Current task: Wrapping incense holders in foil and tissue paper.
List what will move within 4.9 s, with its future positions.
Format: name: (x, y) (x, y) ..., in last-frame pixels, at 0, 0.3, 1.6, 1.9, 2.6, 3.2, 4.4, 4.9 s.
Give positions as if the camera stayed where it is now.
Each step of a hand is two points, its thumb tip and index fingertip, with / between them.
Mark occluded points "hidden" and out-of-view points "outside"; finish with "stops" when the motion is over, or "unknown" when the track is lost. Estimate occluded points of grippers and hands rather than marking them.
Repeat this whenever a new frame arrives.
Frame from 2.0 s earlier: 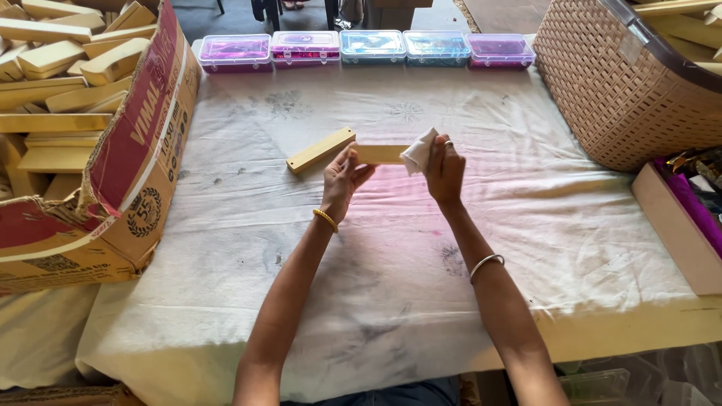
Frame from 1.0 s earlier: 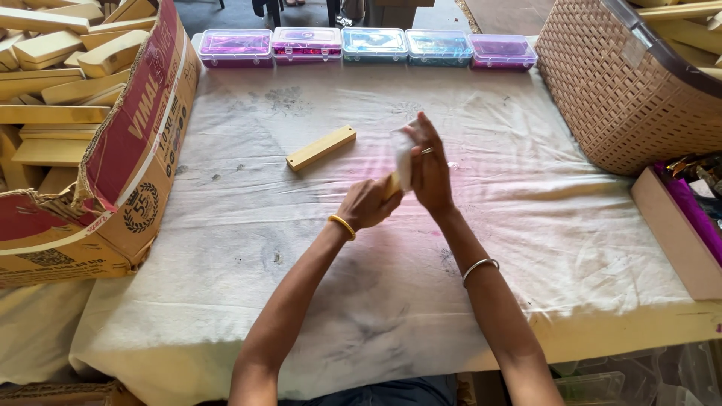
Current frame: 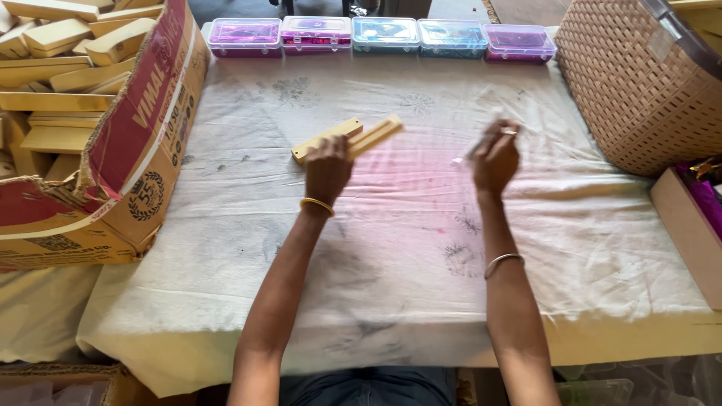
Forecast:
slotted wooden incense holder: (367, 140) (344, 142) (408, 161) (410, 171) (401, 172) (399, 173) (394, 177) (435, 177)
wooden incense holder with end holes: (326, 136) hidden (415, 144) (411, 160) (401, 161) (398, 162) (397, 167) (436, 166)
white tissue: (477, 157) (568, 170) stops
left hand: (351, 149)/(339, 142) (313, 146)/(309, 142) (379, 160)/(360, 133) (375, 167)/(376, 138) (369, 170)/(373, 149) (368, 171)/(365, 153) (348, 177)/(339, 166) (389, 164)/(380, 143)
right hand: (497, 125)/(498, 124) (515, 151)/(561, 137) (426, 158)/(433, 138) (428, 168)/(429, 149) (417, 176)/(419, 151) (415, 178)/(421, 153) outside outside

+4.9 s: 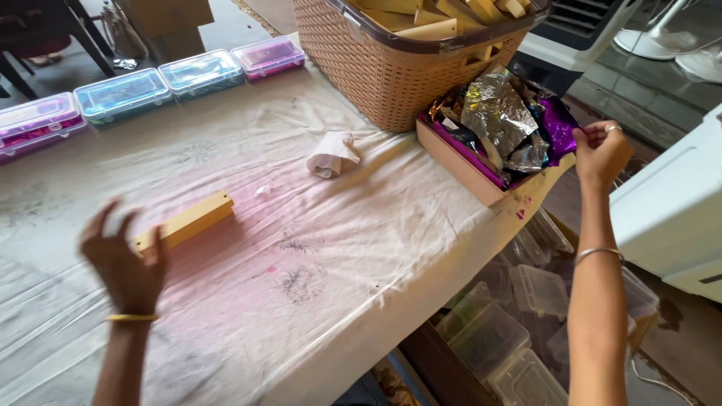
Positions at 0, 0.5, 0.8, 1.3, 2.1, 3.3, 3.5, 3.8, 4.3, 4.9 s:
wooden incense holder with end holes: (183, 218) (183, 218) (183, 218) (183, 218) (183, 218) (183, 218) (182, 207) (200, 200) (168, 217) (168, 217)
purple and silver foil sheet: (557, 126) (544, 132) (566, 146) (633, 243) (218, 188) (160, 204) (148, 215) (132, 235) (214, 232) (225, 218)
left hand: (166, 224)/(138, 210) (489, 172)/(496, 145) (523, 205)/(509, 160) (519, 212)/(502, 138) (207, 225)/(208, 207) (163, 234)/(101, 208) (158, 250)/(87, 233) (135, 245)/(78, 224) (181, 226)/(190, 204) (170, 239)/(152, 221)
right hand: (576, 134)/(586, 133) (562, 136)/(575, 136) (601, 130)/(611, 134) (662, 89)/(688, 91) (187, 103)/(163, 105) (222, 189)/(220, 157) (234, 205)/(222, 174) (237, 204)/(228, 170) (205, 172)/(219, 179) (241, 153)/(238, 134)

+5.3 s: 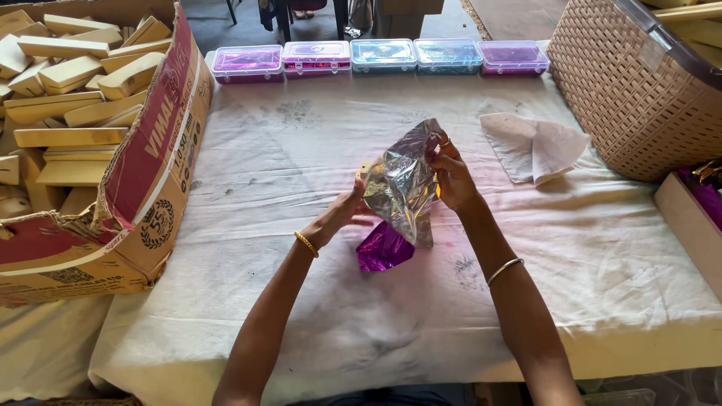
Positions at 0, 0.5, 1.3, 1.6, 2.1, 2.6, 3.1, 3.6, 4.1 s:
slotted wooden incense holder: hidden hidden hidden (404, 178) (443, 155) (421, 132) (374, 172) stops
wooden incense holder with end holes: (365, 173) (365, 173) (365, 173) (408, 171) (449, 148) (428, 127) (380, 164) (379, 157) (376, 158)
purple and silver foil sheet: (403, 192) (390, 209) (374, 221) (370, 227) (388, 220) (390, 216) (398, 227) stops
left hand: (357, 181)/(381, 198) (321, 158)/(322, 159) (383, 215)/(363, 170) (384, 223)/(357, 169) (400, 215)/(386, 169) (405, 209)/(390, 167) (402, 232)/(408, 189) (404, 242)/(415, 188) (408, 241)/(417, 194)
right hand: (433, 160)/(431, 133) (401, 160)/(409, 143) (397, 160)/(413, 136) (404, 184)/(405, 157) (459, 173)/(462, 155) (434, 151)/(447, 129) (398, 183)/(395, 161) (404, 173)/(396, 151) (396, 170)/(394, 152)

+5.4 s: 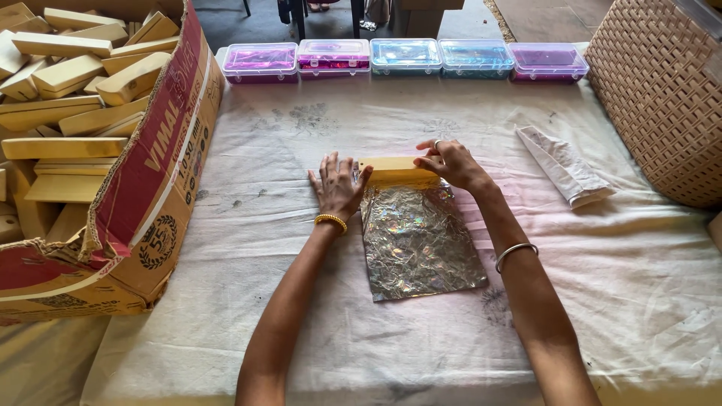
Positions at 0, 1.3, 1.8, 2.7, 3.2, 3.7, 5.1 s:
purple and silver foil sheet: (419, 235) (413, 220) (412, 218) (414, 217) (413, 213) (416, 210) (405, 203)
left hand: (372, 167)/(349, 159) (378, 179)/(367, 155) (376, 177)/(366, 159) (377, 178)/(367, 159) (367, 159)/(361, 158) (375, 172)/(359, 153) (372, 179)/(347, 142)
right hand: (416, 162)/(418, 149) (422, 175)/(420, 151) (429, 173)/(448, 134) (419, 172)/(418, 155) (415, 174)/(421, 150) (419, 170)/(416, 144) (414, 174)/(411, 153)

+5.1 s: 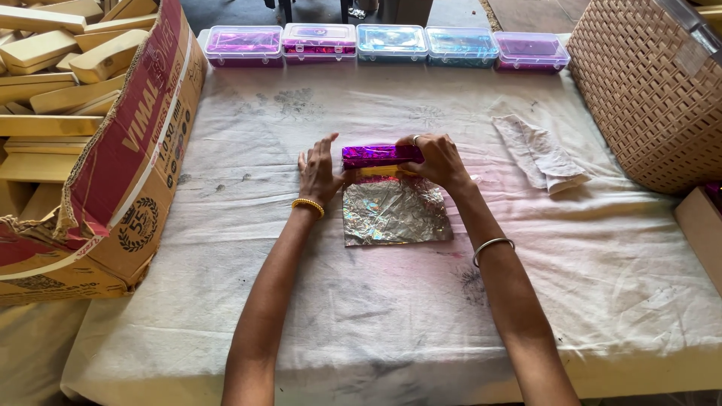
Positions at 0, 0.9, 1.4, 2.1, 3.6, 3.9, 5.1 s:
purple and silver foil sheet: (393, 194) (391, 188) (388, 186) (383, 176) (384, 175) (380, 167) (379, 170)
left hand: (359, 170)/(334, 132) (366, 159)/(367, 133) (352, 172)/(310, 126) (378, 169)/(346, 124) (367, 161)/(335, 136) (359, 177)/(335, 137) (363, 160)/(332, 140)
right hand: (401, 166)/(398, 144) (393, 165)/(400, 148) (392, 169)/(399, 140) (392, 166)/(394, 142) (389, 165)/(395, 146) (389, 180)/(390, 151) (384, 181)/(389, 154)

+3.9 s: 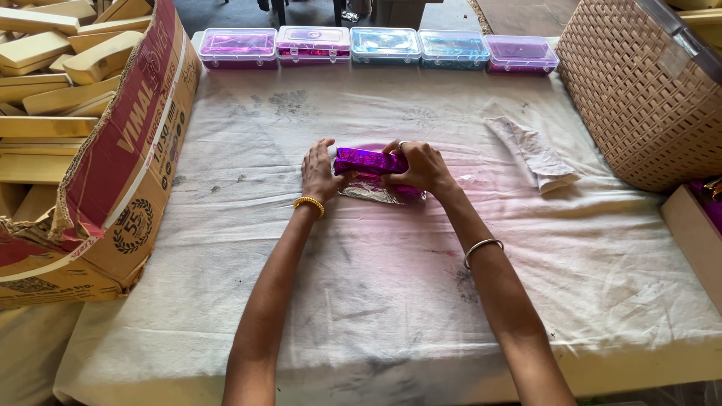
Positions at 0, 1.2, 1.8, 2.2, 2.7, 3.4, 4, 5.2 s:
purple and silver foil sheet: (375, 168) (373, 171) (397, 157) (454, 135) (460, 137) stops
left hand: (354, 178)/(330, 138) (358, 162)/(327, 141) (356, 195)/(326, 142) (355, 193)/(334, 152) (356, 186)/(335, 155) (382, 209)/(378, 181) (409, 185)/(405, 165) (368, 164)/(345, 148)
right hand: (384, 181)/(385, 152) (379, 182)/(384, 156) (404, 174)/(410, 152) (446, 146)/(464, 129) (465, 127)/(500, 109) (705, 63)/outside outside (490, 151)/(500, 139)

